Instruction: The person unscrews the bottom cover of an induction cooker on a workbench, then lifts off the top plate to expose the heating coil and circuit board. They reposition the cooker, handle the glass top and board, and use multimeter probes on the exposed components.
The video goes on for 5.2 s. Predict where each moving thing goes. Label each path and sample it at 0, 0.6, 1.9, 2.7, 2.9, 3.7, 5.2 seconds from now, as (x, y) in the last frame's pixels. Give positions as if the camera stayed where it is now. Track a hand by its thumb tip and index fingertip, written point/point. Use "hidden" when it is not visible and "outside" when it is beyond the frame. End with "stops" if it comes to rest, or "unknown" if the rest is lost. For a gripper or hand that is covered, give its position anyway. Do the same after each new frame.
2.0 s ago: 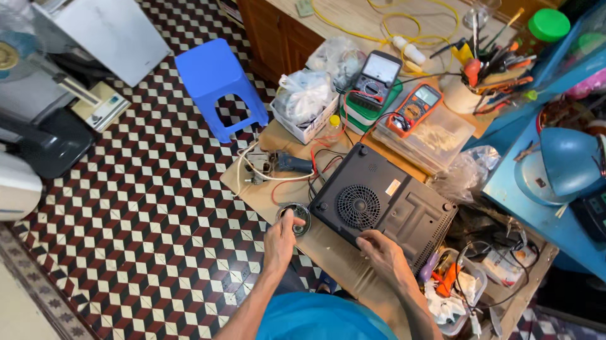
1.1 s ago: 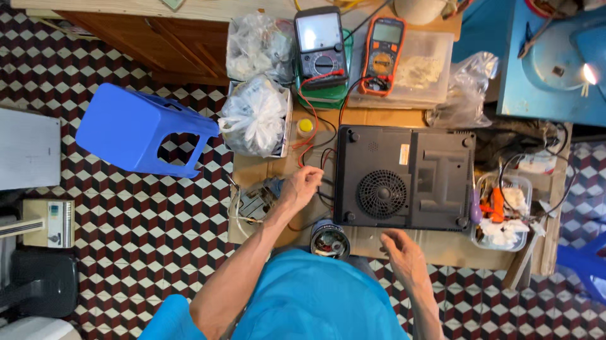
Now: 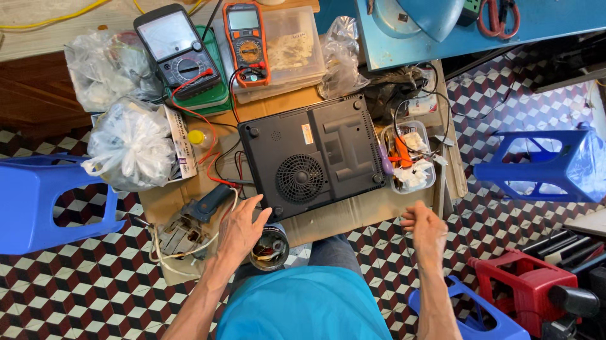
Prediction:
purple-handled screwdriver: (384, 158) (384, 158) (398, 143) (426, 59) (414, 59) (382, 70) (377, 70)
left hand: (268, 211)/(259, 196) (327, 196)/(310, 176) (346, 188)/(320, 140) (350, 184)/(321, 137) (350, 182)/(321, 135) (349, 184)/(323, 134) (346, 180)/(320, 130)
right hand: (419, 204)/(408, 208) (432, 152)/(429, 152) (389, 167)/(390, 157) (401, 92)/(409, 80) (399, 91)/(400, 80) (371, 90)/(373, 79) (369, 79)/(375, 65)

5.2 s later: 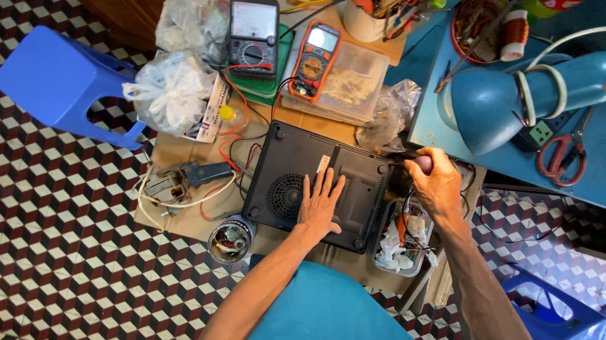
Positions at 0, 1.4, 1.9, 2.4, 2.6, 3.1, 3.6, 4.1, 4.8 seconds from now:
purple-handled screwdriver: (415, 162) (414, 172) (406, 163) (408, 155) (405, 160) (410, 165) (414, 176) (414, 173) (439, 195)
left hand: (339, 234)/(341, 177) (337, 239)/(338, 183) (337, 237)/(340, 180) (342, 232)/(343, 176) (342, 229)/(343, 173) (286, 155)/(264, 135) (285, 154)/(285, 144) (287, 156)/(286, 147) (290, 170)/(273, 138)
right hand: (408, 162)/(421, 153) (407, 170)/(416, 163) (402, 165)/(412, 161) (405, 164)/(415, 157) (402, 162)/(407, 144) (407, 169)/(422, 154) (425, 172)/(428, 168) (414, 177)/(421, 161) (437, 198)/(452, 194)

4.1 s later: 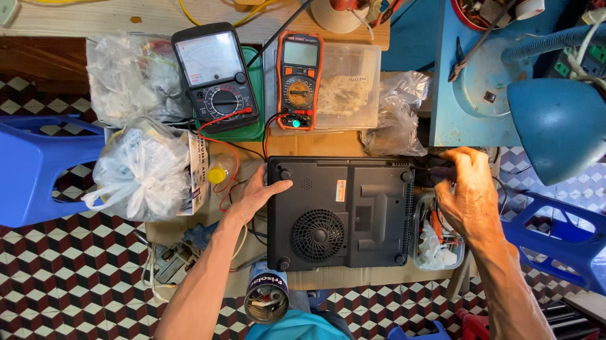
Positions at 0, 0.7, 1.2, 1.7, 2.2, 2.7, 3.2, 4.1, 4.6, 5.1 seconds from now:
purple-handled screwdriver: (439, 172) (480, 197) (394, 168) (391, 164) (374, 161) (365, 159) (359, 154) (364, 156) (359, 156) hidden
left hand: (288, 183)/(281, 167) (294, 194)/(264, 163) (297, 202)/(256, 179) (297, 202)/(256, 178) (298, 201)/(254, 174) (297, 200)/(260, 170) (298, 196)/(259, 166) (324, 178)/(311, 154) (359, 152)/(352, 145) (358, 155)/(353, 144)
right hand: (441, 176)/(444, 157) (478, 200)/(496, 193) (393, 168)/(402, 155) (390, 165)/(400, 152) (377, 173)/(377, 155) (379, 174)/(365, 157) (360, 148)/(376, 140) (368, 155)/(372, 147) (358, 147)/(363, 139) (355, 147)/(368, 127)

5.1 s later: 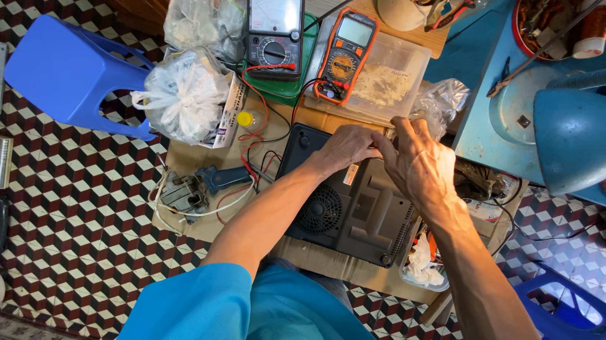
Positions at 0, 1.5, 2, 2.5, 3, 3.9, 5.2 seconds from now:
purple-handled screwdriver: hidden (409, 174) (387, 298) (366, 282) (359, 280) (289, 252) (258, 237)
left hand: (380, 157)/(379, 146) (363, 152)/(369, 152) (364, 165)/(357, 161) (316, 241)/(320, 245) (303, 259)/(310, 250) (250, 285)/(258, 276) (200, 268)/(213, 252)
right hand: (380, 141)/(398, 126) (412, 190)/(410, 181) (387, 300)/(394, 293) (364, 287)/(369, 279) (356, 287)/(359, 279) (290, 257)/(290, 249) (269, 245)/(254, 234)

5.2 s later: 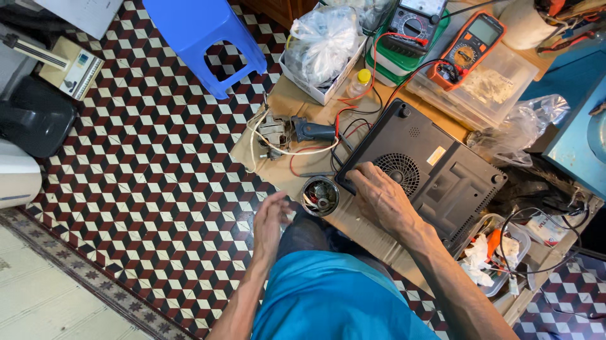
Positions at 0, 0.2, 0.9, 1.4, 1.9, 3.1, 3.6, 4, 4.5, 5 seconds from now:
purple-handled screwdriver: (352, 181) (354, 183) (361, 191) (363, 187) hidden hidden hidden hidden hidden (363, 205)
left hand: (275, 203)/(287, 195) (322, 158)/(328, 158) (361, 184)/(337, 198) (363, 184)/(337, 197) (357, 194)/(334, 202) (359, 191)/(333, 196) stops
right hand: (358, 192)/(351, 177) (360, 195)/(359, 184) (352, 203)/(363, 202) (351, 208)/(362, 197) (344, 228)/(351, 217) (347, 224)/(352, 210) (345, 222)/(351, 211) (345, 219)/(354, 213) (350, 207)/(363, 207) (350, 205)/(368, 213)

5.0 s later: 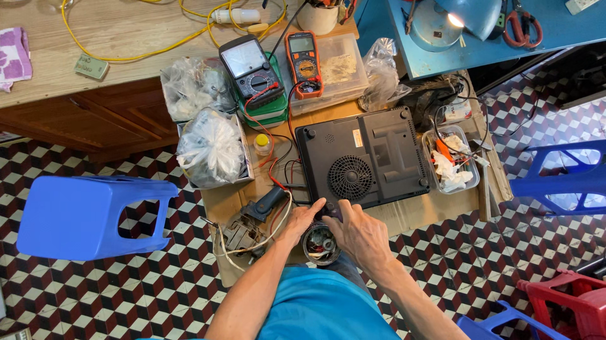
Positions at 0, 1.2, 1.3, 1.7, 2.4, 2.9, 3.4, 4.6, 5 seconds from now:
purple-handled screwdriver: (335, 212) (341, 213) (339, 212) (337, 206) (336, 206) (330, 206) (335, 209) (338, 210) (341, 188)
left hand: (324, 199)/(314, 221) (324, 198)/(319, 220) (324, 198)/(319, 219) (325, 197)/(317, 218) (325, 197)/(319, 216) (322, 196)/(316, 215) (329, 224)/(333, 206) (333, 216)/(330, 210) (297, 177)/(302, 175)
right hand: (328, 222)/(344, 213) (333, 220)/(347, 212) (334, 219)/(349, 217) (336, 221)/(334, 205) (335, 215)/(351, 213) (331, 217)/(341, 210) (344, 223)/(335, 215) (334, 218)/(346, 211) (353, 197)/(344, 177)

